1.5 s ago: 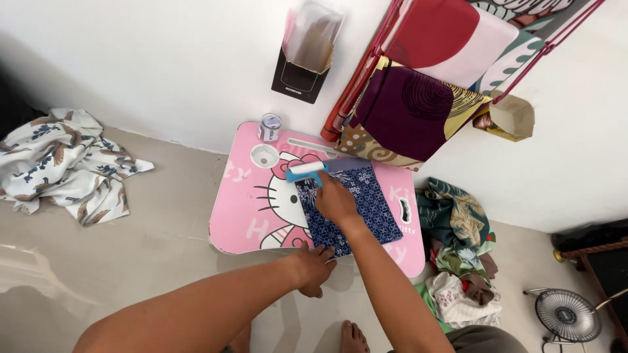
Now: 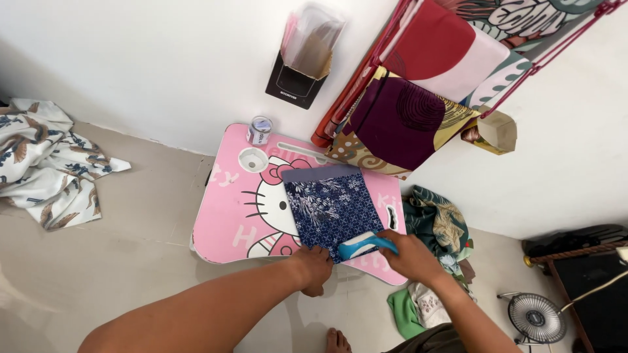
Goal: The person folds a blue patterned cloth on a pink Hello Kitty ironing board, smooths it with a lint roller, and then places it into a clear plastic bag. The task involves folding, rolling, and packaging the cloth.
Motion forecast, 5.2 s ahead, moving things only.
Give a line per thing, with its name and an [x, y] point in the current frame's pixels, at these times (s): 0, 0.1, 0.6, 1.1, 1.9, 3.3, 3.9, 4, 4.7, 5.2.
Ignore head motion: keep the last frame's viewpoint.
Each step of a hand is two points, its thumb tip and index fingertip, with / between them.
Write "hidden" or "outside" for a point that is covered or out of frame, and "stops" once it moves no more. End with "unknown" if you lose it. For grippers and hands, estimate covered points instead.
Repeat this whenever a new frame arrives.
blue lint roller with white roll: [364, 245] [363, 233] [349, 181] [379, 226] [396, 234] [390, 227] [361, 182] [366, 190] [356, 228] [347, 197]
left hand: [321, 293]/[328, 265] [321, 295]/[334, 259] [329, 281]/[337, 253] [327, 284]/[334, 257] [315, 280]/[322, 260] [315, 300]/[336, 256] [301, 296]/[330, 259] [299, 294]/[328, 258] [301, 308]/[326, 275] [303, 307]/[316, 292]
right hand: [379, 249]/[372, 237] [379, 239]/[373, 228] [358, 198]/[359, 185] [388, 239]/[389, 225] [411, 255]/[406, 237] [408, 238]/[402, 225] [367, 196]/[374, 179] [374, 208]/[380, 187] [367, 236]/[369, 223] [354, 214]/[357, 201]

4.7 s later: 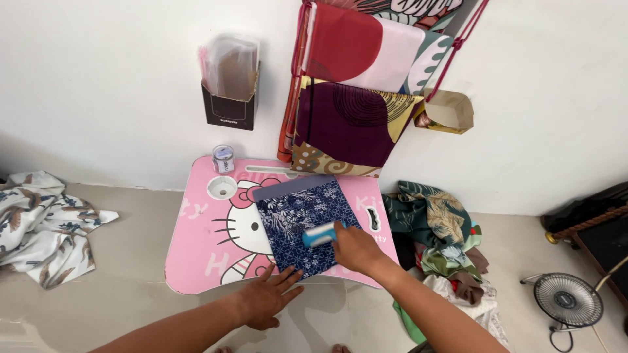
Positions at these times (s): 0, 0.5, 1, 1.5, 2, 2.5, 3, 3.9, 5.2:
blue floral patterned cloth: [307, 224] [307, 224] [307, 224] [307, 224] [307, 224] [307, 224] [307, 224] [307, 224] [299, 237]
blue lint roller with white roll: [325, 235] [316, 207] [297, 232] [294, 234] [324, 246] [376, 233] [413, 171] [453, 123] [455, 126]
left hand: [278, 326]/[303, 288] [279, 324]/[295, 307] [287, 346]/[309, 322] [276, 308]/[276, 287] [279, 305]/[292, 280] [289, 297]/[301, 270] [292, 287]/[304, 267] [289, 289]/[313, 249] [262, 270]/[266, 272]
right hand: [335, 242]/[338, 228] [322, 222]/[324, 209] [296, 246]/[299, 235] [297, 260]/[298, 241] [347, 242]/[333, 234] [411, 232]/[395, 231] [449, 189]/[445, 173] [448, 144]/[471, 128] [361, 266]/[366, 264]

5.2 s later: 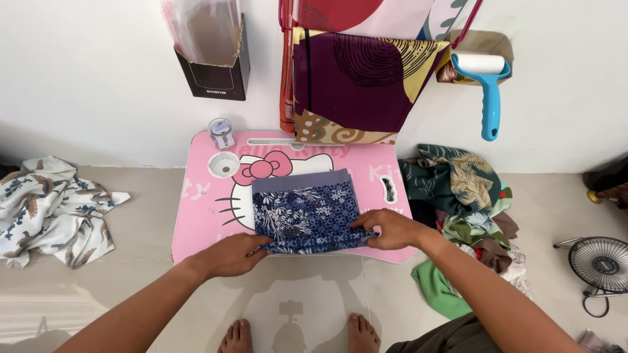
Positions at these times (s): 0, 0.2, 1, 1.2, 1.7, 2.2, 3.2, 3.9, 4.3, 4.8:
blue floral patterned cloth: [306, 212] [305, 208] [311, 222] [311, 233] [309, 228] [312, 220] [316, 218] [315, 201] stops
left hand: [265, 252]/[271, 252] [262, 235]/[268, 237] [277, 247]/[277, 241] [264, 229]/[258, 218] [271, 219]/[262, 219] [278, 197]/[273, 189] [264, 238]/[271, 230] [268, 193]/[268, 196] [265, 192]/[262, 195] [267, 196]/[260, 200]
right hand: [372, 243]/[377, 240] [372, 226]/[380, 228] [355, 246]/[366, 246] [348, 224]/[368, 227] [345, 211]/[353, 204] [350, 193]/[350, 184] [375, 231]/[358, 225] [361, 194]/[361, 195] [361, 190]/[360, 194] [356, 185]/[359, 190]

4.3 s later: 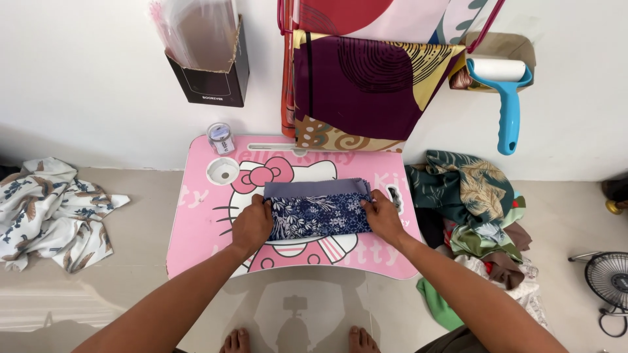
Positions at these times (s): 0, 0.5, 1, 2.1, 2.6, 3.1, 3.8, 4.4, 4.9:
blue lint roller with white roll: [503, 83] [503, 83] [503, 83] [503, 83] [503, 83] [503, 83] [503, 83] [503, 83] [544, 111]
left hand: [266, 203]/[263, 205] [269, 205]/[261, 209] [269, 209]/[260, 195] [292, 226]/[283, 200] [292, 256]/[286, 233] [300, 271]/[308, 245] [299, 272]/[312, 248] [333, 261]/[339, 250] [324, 309]/[342, 266]
right hand: [366, 201]/[365, 205] [362, 196]/[364, 201] [365, 198]/[372, 191] [343, 206]/[351, 177] [341, 204]/[340, 179] [337, 238]/[337, 208] [405, 238]/[412, 229] [528, 115]/[532, 111] [535, 157]/[547, 140]

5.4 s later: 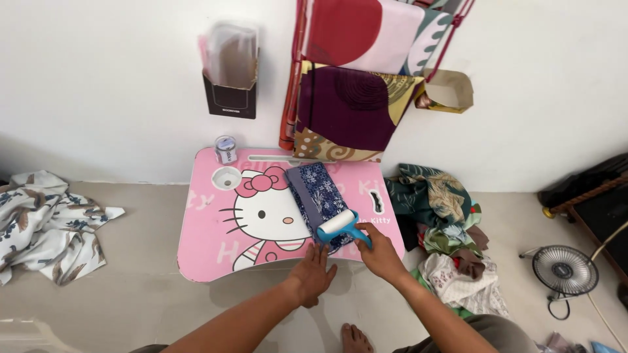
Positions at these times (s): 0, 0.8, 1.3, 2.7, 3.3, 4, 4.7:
blue lint roller with white roll: [342, 227] [309, 180] [358, 219] [328, 210] [303, 176] [311, 168] [368, 219]
left hand: [317, 302]/[337, 266] [323, 286]/[338, 261] [338, 288]/[350, 259] [323, 275]/[337, 254] [330, 269]/[335, 234] [336, 264]/[322, 241] [331, 263]/[323, 240]
right hand: [358, 239]/[354, 227] [322, 187]/[320, 178] [376, 222]/[370, 214] [345, 215]/[339, 207] [318, 184]/[315, 174] [324, 175]/[322, 165] [386, 232]/[381, 222]

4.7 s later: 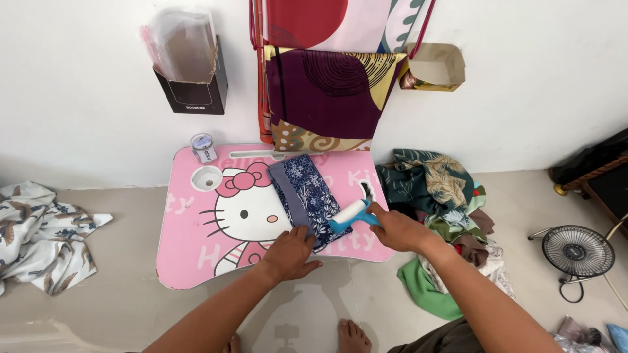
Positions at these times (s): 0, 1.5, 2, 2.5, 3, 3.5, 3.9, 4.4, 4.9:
blue floral patterned cloth: [308, 201] [308, 201] [308, 201] [308, 201] [308, 201] [308, 201] [308, 201] [308, 201] [302, 217]
blue lint roller with white roll: [354, 216] [298, 181] [304, 196] [351, 223] [465, 69] [439, 73] [441, 72] [432, 83] [432, 83]
left hand: [319, 263]/[311, 239] [316, 287]/[327, 254] [306, 296]/[319, 259] [303, 291]/[308, 266] [311, 272]/[320, 230] [305, 253]/[316, 234] [300, 259]/[315, 242] [298, 258]/[313, 244] [302, 272]/[310, 254]
right hand: [373, 228]/[368, 217] [306, 192]/[309, 175] [311, 211]/[311, 198] [372, 221]/[365, 211] [479, 101]/[480, 86] [439, 97]/[447, 83] [445, 95]/[453, 80] [404, 130]/[426, 107] [314, 262]/[301, 238]

